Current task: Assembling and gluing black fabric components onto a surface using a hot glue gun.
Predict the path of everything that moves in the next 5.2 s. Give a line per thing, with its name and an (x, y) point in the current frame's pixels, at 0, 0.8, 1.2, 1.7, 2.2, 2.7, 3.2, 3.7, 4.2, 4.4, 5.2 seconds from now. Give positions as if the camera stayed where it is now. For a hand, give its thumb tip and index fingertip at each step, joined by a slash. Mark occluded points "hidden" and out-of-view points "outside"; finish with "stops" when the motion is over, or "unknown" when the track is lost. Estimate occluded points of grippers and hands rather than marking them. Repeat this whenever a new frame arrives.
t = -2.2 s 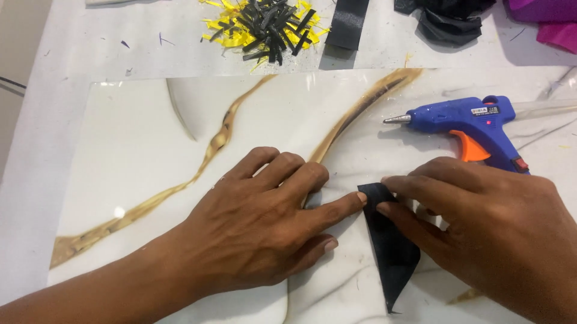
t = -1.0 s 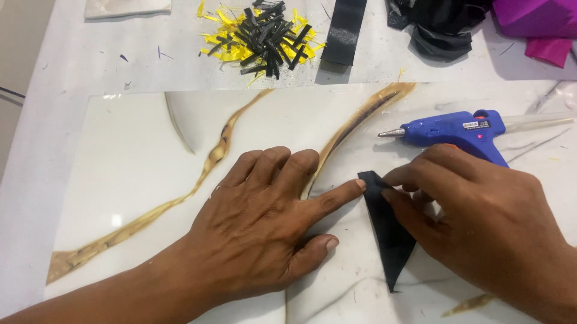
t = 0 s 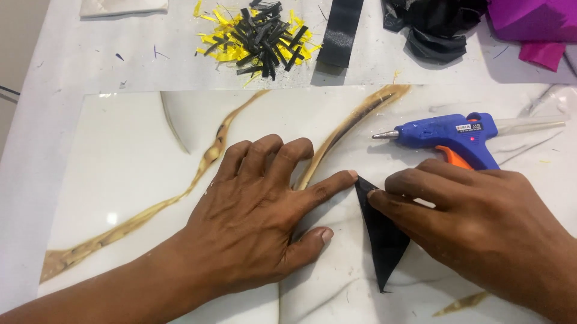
blue hot glue gun: (453, 133) (453, 133) (453, 133) (448, 135) (479, 94) (441, 134) (437, 147) (434, 148) (435, 149) (436, 148) (468, 135)
left hand: (327, 232)/(351, 173) (339, 250)/(360, 204) (335, 256)/(364, 215) stops
right hand: (397, 207)/(379, 197) (401, 213)/(378, 202) (424, 169)/(415, 162) (441, 186)/(508, 174) (478, 156)/(456, 149) (449, 157)/(469, 186) (439, 163)/(479, 194) (436, 164)/(479, 195) (439, 167)/(485, 198) (439, 165)/(484, 197) (469, 172)/(454, 170)

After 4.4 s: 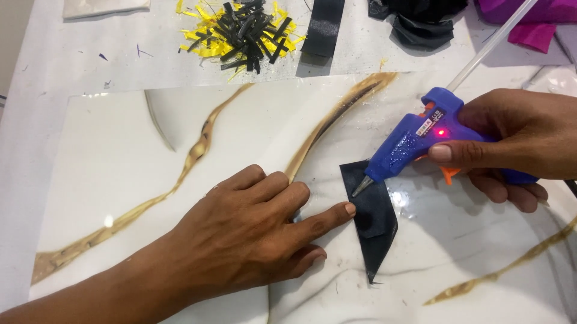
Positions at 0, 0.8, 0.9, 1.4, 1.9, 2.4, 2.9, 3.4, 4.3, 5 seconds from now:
blue hot glue gun: (421, 135) (452, 119) (456, 128) (444, 149) (436, 147) (439, 148) (431, 135) (435, 141) (431, 133) (461, 82)
right hand: (425, 152)/(472, 183) (455, 158)/(442, 156) (460, 169)/(438, 155) (455, 186)/(436, 134) (444, 186)/(420, 160) (442, 182)/(426, 160) (438, 176)/(434, 159) (438, 172)/(431, 152) (436, 167)/(430, 148) (461, 104)/(508, 141)

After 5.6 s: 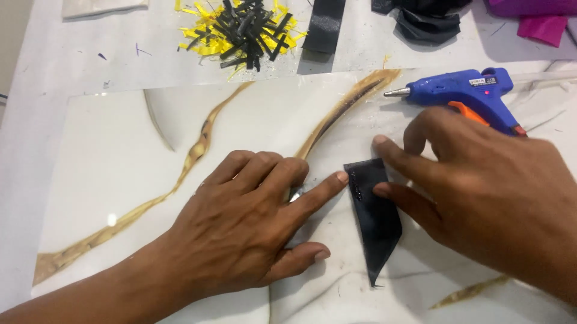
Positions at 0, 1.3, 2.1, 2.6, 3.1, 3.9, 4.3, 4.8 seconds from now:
black fabric piece: (376, 217) (373, 223) (374, 226) (377, 229) stops
left hand: (331, 250)/(342, 174) (325, 242)/(342, 167) (325, 239)/(339, 166) (325, 237)/(340, 165) (324, 240)/(343, 162) (323, 238)/(351, 172) (326, 239)/(342, 196) (321, 229)/(344, 230)
right hand: (385, 192)/(377, 141) (377, 188)/(378, 173) (391, 198)/(370, 189) (396, 209)/(369, 196) (402, 214)/(372, 196) (397, 214)/(376, 194) (393, 217)/(377, 197) (397, 213)/(377, 196)

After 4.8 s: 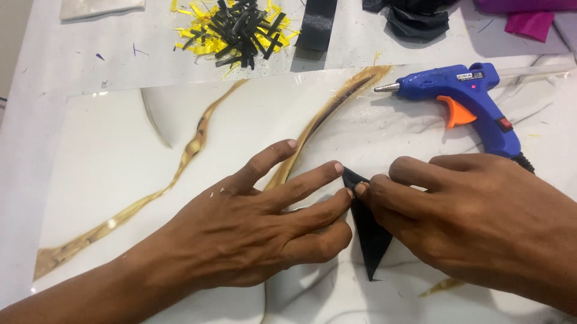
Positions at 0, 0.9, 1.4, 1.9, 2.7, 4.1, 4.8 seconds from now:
blue hot glue gun: (454, 85) (454, 85) (454, 85) (454, 85) (454, 85) (454, 85) (456, 98)
left hand: (314, 224)/(336, 225) (298, 180)/(316, 143) (327, 219)/(348, 170) (324, 214)/(350, 169) (324, 212)/(348, 169) (306, 202)/(279, 205) (312, 199)/(283, 202)
right hand: (389, 208)/(369, 192) (387, 207)/(369, 190) (390, 209)/(366, 190) (383, 206)/(356, 185) (377, 232)/(364, 194) (455, 113)/(469, 104) (436, 151)/(539, 143)

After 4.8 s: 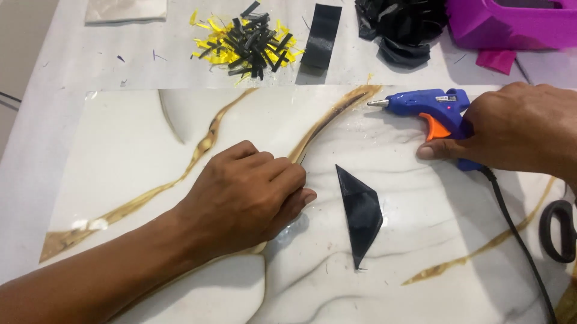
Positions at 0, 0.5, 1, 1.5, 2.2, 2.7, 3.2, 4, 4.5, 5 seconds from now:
blue hot glue gun: (435, 106) (442, 82) (431, 124) (420, 135) (415, 141) (409, 147) (411, 151) (409, 149) stops
left hand: (312, 188)/(286, 191) (319, 212)/(318, 187) (304, 192)/(315, 159) (308, 199)/(334, 169) stops
right hand: (419, 156)/(504, 150) (449, 133)/(452, 123) (456, 153)/(426, 155) (422, 164)/(422, 180) (420, 172)/(402, 156) (418, 174)/(401, 157) (423, 175)/(416, 149) (422, 174)/(403, 156) (422, 173)/(406, 151) (419, 173)/(400, 157)

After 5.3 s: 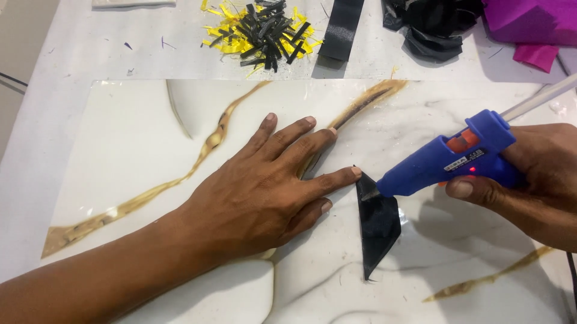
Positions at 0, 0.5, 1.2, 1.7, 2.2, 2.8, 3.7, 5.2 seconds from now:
blue hot glue gun: (452, 160) (453, 153) (452, 158) (454, 148) (452, 150) (451, 148) (477, 121) (460, 120)
left hand: (325, 202)/(356, 171) (326, 202)/(356, 171) (327, 201)/(355, 172) (326, 202)/(355, 170) (326, 202)/(356, 171) (326, 205)/(355, 171) (323, 201)/(337, 151) (341, 168)/(348, 159)
right hand: (448, 183)/(431, 164) (451, 178)/(439, 154) (452, 179)/(437, 158) (451, 173)/(425, 157) (453, 176)/(437, 156) (452, 173)/(433, 159) (491, 131)/(484, 168) (439, 191)/(404, 174)

